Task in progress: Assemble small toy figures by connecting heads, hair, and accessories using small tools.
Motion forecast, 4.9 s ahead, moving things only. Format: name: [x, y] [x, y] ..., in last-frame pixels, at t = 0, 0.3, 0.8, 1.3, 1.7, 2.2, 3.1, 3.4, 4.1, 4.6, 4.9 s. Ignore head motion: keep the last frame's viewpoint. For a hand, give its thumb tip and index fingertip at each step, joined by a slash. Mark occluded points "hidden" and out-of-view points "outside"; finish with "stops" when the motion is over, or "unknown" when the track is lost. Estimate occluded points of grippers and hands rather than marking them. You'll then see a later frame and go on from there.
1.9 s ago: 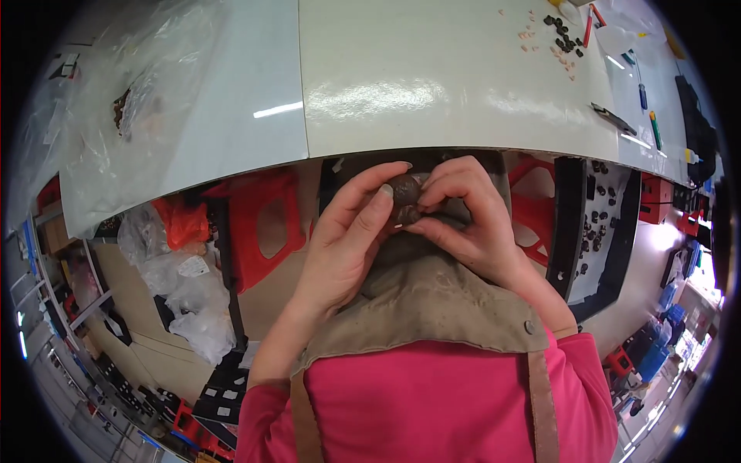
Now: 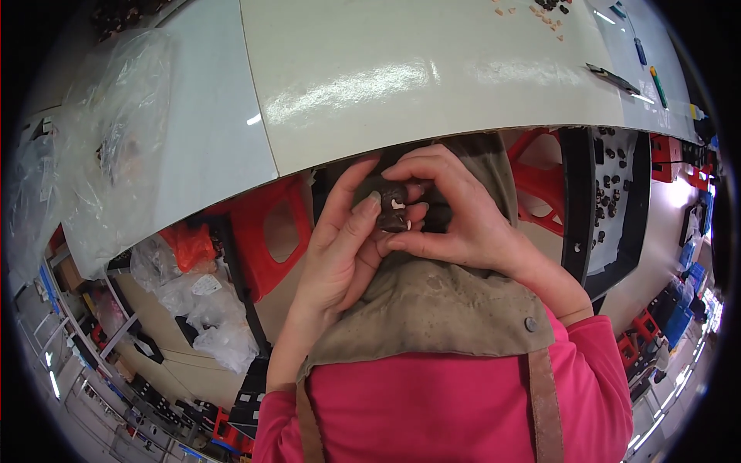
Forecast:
small brown monkey toy figure: [393, 207] [400, 207] [425, 211] [445, 213] [445, 213] [456, 213] [440, 201] [439, 201] [438, 200] [451, 202] [459, 201]
left hand: [368, 198]/[375, 158] [375, 197]/[379, 154] [419, 202]/[391, 153] [440, 220]/[402, 154] [442, 210]/[403, 151] [449, 213]/[421, 153] [418, 192]/[431, 169] [414, 185]/[430, 172] [411, 181]/[428, 171] [460, 232]/[441, 161] [467, 232]/[448, 162]
right hand: [397, 245]/[394, 174] [404, 243]/[400, 175] [458, 190]/[449, 174] [466, 189]/[462, 177] [479, 179]/[471, 169] [485, 174]/[484, 166] [458, 231]/[468, 203] [455, 229]/[466, 202] [454, 224]/[465, 196] [476, 220]/[479, 199] [483, 212]/[484, 199]

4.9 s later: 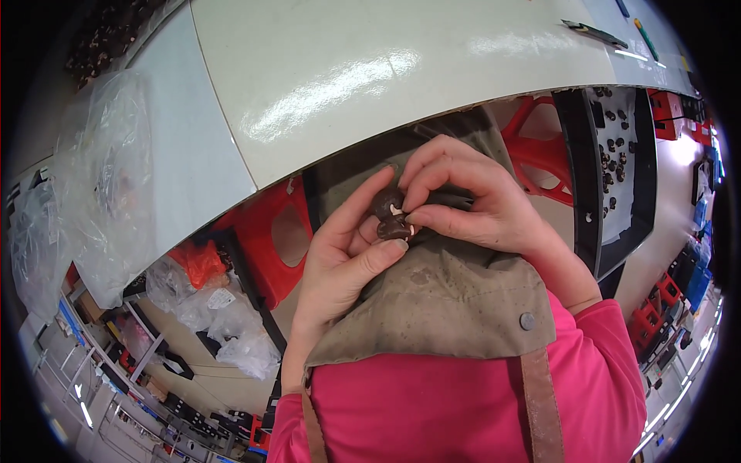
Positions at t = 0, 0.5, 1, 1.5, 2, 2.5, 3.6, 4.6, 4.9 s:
small brown monkey toy figure: [391, 214] [396, 211] [396, 210] [391, 210] [389, 208] [397, 206] [393, 207] [481, 148] [616, 153]
left hand: [402, 248]/[382, 171] [406, 241]/[387, 172] [407, 238]/[389, 173] [400, 236]/[388, 176] [404, 235]/[383, 172] [410, 233]/[389, 173] [414, 233]/[390, 175] [415, 225]/[391, 161] [406, 216]/[413, 190]
right hand: [420, 221]/[419, 208] [425, 221]/[425, 208] [426, 214]/[422, 203] [419, 215]/[417, 201] [417, 212]/[417, 200] [420, 210]/[421, 198] [423, 210]/[413, 193] [504, 173]/[502, 150] [615, 161]/[624, 164]

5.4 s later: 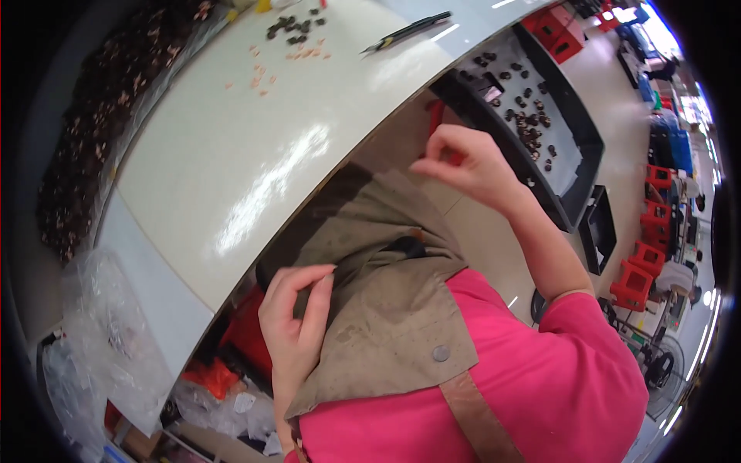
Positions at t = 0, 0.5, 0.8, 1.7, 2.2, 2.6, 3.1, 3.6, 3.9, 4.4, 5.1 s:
small brown monkey toy figure with red bib: hidden hidden hidden hidden hidden hidden [117, 115] [307, 274] [312, 283] [308, 284] [307, 288]
left hand: [326, 283]/[325, 270] [334, 271]/[326, 255] [342, 265]/[343, 255] [293, 233]/[285, 224] [87, 120]/[80, 119] [116, 55]/[101, 61] [111, 123]/[114, 103] [321, 297]/[286, 255] [323, 308]/[291, 261] [332, 301]/[288, 262] [336, 299]/[292, 260]
right hand: [426, 166]/[443, 161] [354, 255]/[371, 233] [366, 249]/[377, 230] [377, 257]/[399, 226] [323, 234]/[345, 211] [322, 207]/[340, 184] [304, 188]/[311, 164] [331, 273]/[306, 246] [333, 277]/[305, 255] [329, 275]/[317, 262] [328, 281]/[319, 275]

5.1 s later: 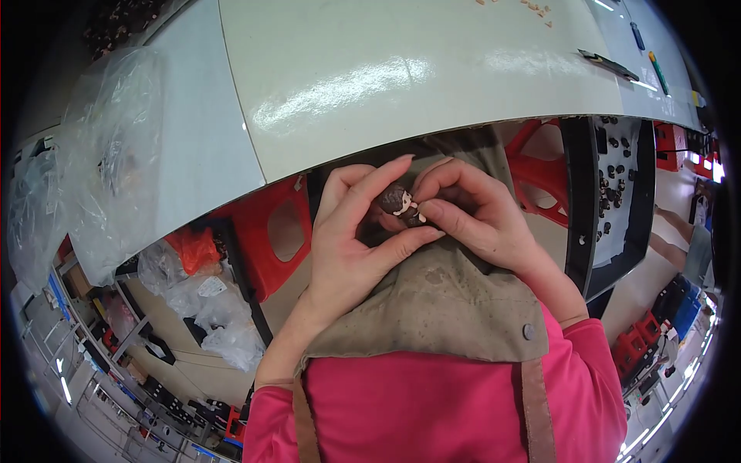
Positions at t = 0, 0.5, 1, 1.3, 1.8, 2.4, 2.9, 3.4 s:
small brown monkey toy figure with red bib: [401, 205] [411, 204] [410, 219] [406, 221] [397, 215] [393, 220] stops
left hand: [425, 234]/[404, 164] [392, 200]/[403, 165] [396, 198]/[405, 167] [388, 195]/[403, 171] [378, 187]/[408, 182] [372, 187]/[405, 187] [371, 184]/[405, 183] [371, 189]/[401, 182]
right hand: [431, 211]/[423, 198] [418, 224]/[423, 195] [408, 233]/[421, 209] [403, 235]/[417, 212] [399, 232]/[408, 208] [402, 235]/[403, 213] [396, 228]/[400, 207] [390, 232]/[398, 215]

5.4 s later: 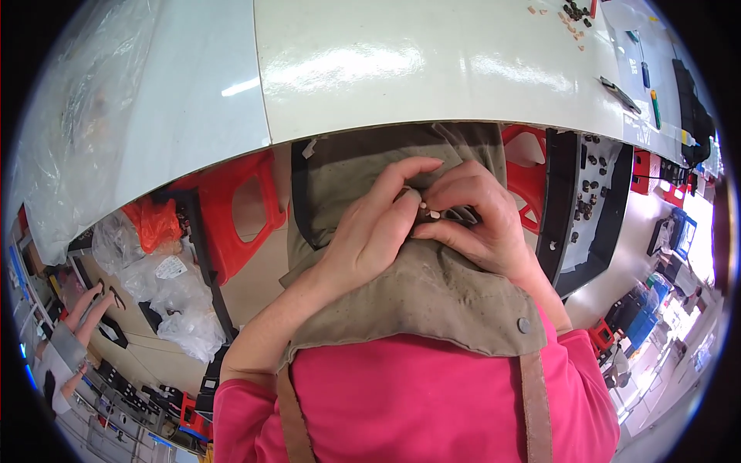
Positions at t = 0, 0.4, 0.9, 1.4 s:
small brown monkey toy figure with red bib: [425, 210] [420, 206] [417, 209] [428, 191]
left hand: [404, 184]/[427, 170] [397, 202]/[429, 167] [412, 226]/[425, 170] [406, 172]/[434, 161]
right hand: [418, 235]/[437, 206] [422, 232]/[440, 209] [428, 230]/[437, 210] [431, 224]/[447, 189]

